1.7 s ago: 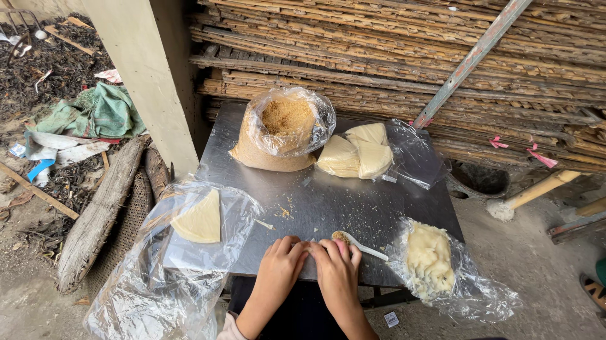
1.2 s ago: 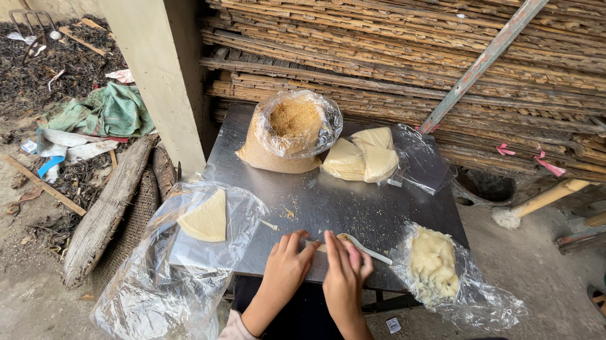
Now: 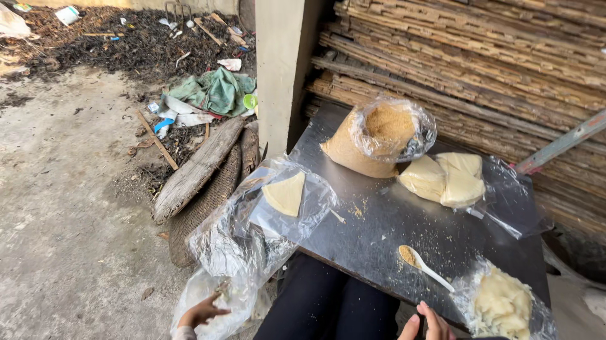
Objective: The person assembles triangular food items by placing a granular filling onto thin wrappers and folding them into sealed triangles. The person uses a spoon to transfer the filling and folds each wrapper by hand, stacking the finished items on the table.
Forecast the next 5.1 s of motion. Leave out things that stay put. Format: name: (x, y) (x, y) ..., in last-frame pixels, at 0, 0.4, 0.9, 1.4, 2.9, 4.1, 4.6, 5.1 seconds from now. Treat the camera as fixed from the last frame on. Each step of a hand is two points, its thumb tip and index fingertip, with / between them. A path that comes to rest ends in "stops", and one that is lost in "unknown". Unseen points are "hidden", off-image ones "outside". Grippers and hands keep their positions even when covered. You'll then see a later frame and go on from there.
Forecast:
large clear plastic sheet: (258, 222) (266, 221) (260, 225) (272, 261) hidden hidden hidden hidden
thin stack of triangular wrappers: (286, 195) (286, 195) (289, 196) (306, 224) (297, 232) (302, 224) stops
clear plastic bag: (511, 198) (511, 198) (511, 198) (511, 198) (496, 207) (504, 150) (507, 162) (515, 175)
left hand: (237, 306)/(232, 288) (221, 256)/(230, 251) (280, 203)/(274, 184) (297, 227)/(293, 210) (295, 235)/(294, 221) (297, 221)/(293, 201) (294, 244)/(297, 219) (292, 237)/(294, 234)
right hand: (417, 312)/(424, 302) (398, 297)/(405, 285) (374, 293)/(375, 283) (365, 292)/(365, 277) (459, 259)/(479, 241) (519, 193)/(524, 194) (505, 214)/(514, 216) (409, 281)/(411, 263)

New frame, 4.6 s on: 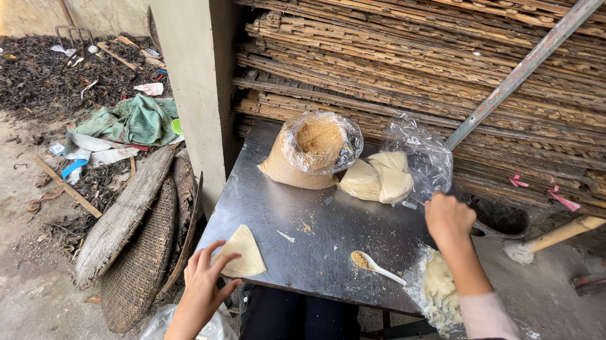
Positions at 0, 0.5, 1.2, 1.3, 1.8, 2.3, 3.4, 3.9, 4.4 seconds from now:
clear plastic bag: (421, 159) (429, 171) stops
single thin triangular wrapper: hidden hidden (278, 316) (284, 305) (323, 223) (325, 228) (334, 221) stops
left hand: (239, 281)/(238, 254) (236, 275)/(237, 271) (274, 298)/(270, 291) (274, 293)/(271, 281) (239, 278)/(240, 266) (236, 272)/(238, 261) (242, 289)/(245, 264) (238, 276)/(238, 269) (239, 281)/(237, 273)
right hand: (429, 205)/(436, 204) (357, 290)/(357, 271) (282, 297)/(284, 278) (288, 286)/(290, 279) (328, 236)/(330, 232) (336, 244)/(333, 240) (328, 253)/(331, 248) (331, 261)/(336, 257) (330, 256)/(334, 253)

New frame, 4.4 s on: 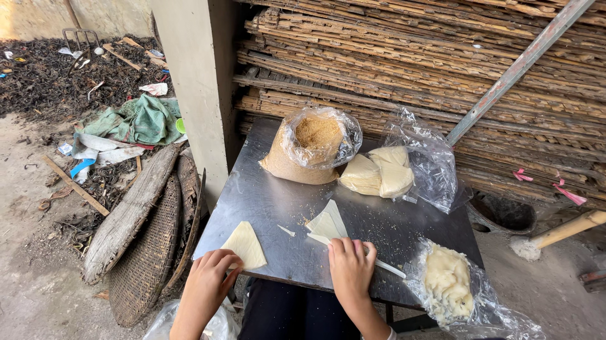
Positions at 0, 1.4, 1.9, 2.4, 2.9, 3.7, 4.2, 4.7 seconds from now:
single thin triangular wrapper: hidden (319, 255) (320, 251) (319, 249) (327, 243) stops
single thin triangular wrapper: hidden hidden hidden hidden hidden (317, 254) (318, 269) (328, 276)
left hand: (239, 271)/(238, 263) (254, 276)/(252, 260) (243, 269)/(240, 260) (242, 269)/(239, 262) (238, 258)/(234, 253) (259, 276)/(258, 257) (241, 245)/(243, 238) (294, 275)/(296, 261)
right hand: (329, 246)/(334, 243) (329, 251)/(331, 245) (334, 259)/(335, 257) (332, 265)/(333, 257) (331, 286)/(332, 259) (325, 253)/(327, 244) (336, 287)/(332, 275) (339, 307)/(341, 277)

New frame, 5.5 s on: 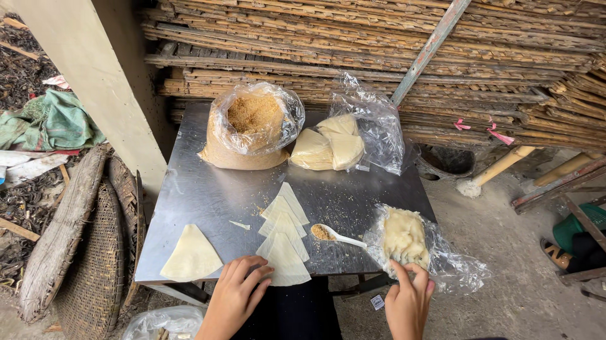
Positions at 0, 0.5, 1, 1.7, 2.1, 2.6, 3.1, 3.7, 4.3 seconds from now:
left hand: (269, 283)/(268, 270) (269, 274)/(263, 255) (278, 267)/(264, 238) (279, 266)/(259, 237) (274, 258)/(262, 231) (268, 250)/(261, 230) stops
right hand: (399, 287)/(394, 264) (377, 284)/(364, 268) (299, 245)/(281, 221) (310, 219)/(291, 196) (401, 269)/(397, 242) (402, 283)/(391, 253) (398, 273)/(388, 247) (402, 279)/(391, 248) (406, 279)/(392, 262)

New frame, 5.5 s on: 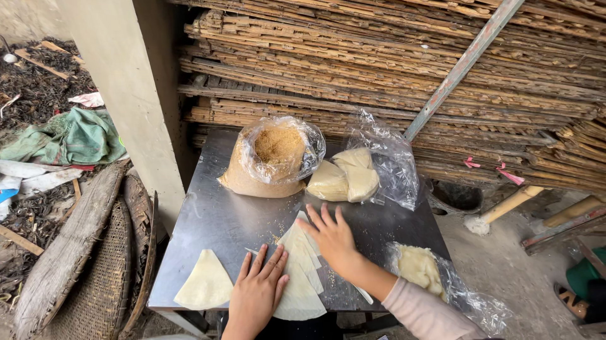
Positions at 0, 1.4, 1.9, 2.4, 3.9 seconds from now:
white plastic spoon: (361, 290) (361, 290) (348, 279) (350, 273) (315, 302)
left hand: (287, 279)/(284, 253) (287, 281)/(284, 254) (285, 280)/(279, 255) (283, 322)/(288, 299) (294, 319)/(292, 312)
right hand: (323, 237)/(301, 215) (318, 228)/(310, 212) (360, 286)/(362, 266) (360, 290)/(363, 273) (341, 309)/(334, 301)

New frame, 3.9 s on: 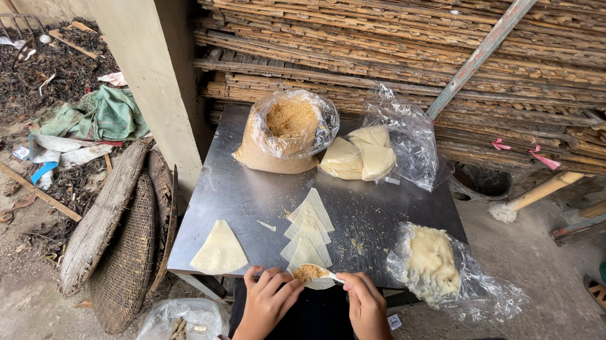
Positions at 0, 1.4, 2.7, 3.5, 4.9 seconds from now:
white plastic spoon: (320, 273) (360, 244) stops
single thin triangular wrapper: (308, 263) (310, 264) (304, 258) (306, 255) (306, 244)
left hand: (300, 288)/(298, 281) (301, 288)/(301, 279) (303, 276)/(303, 267) (302, 272)/(301, 262) (301, 254)/(301, 245)
right hand: (348, 282)/(340, 274) (326, 306)/(325, 293) (308, 263)/(309, 260) (310, 268)/(309, 258) (309, 254)/(307, 244)

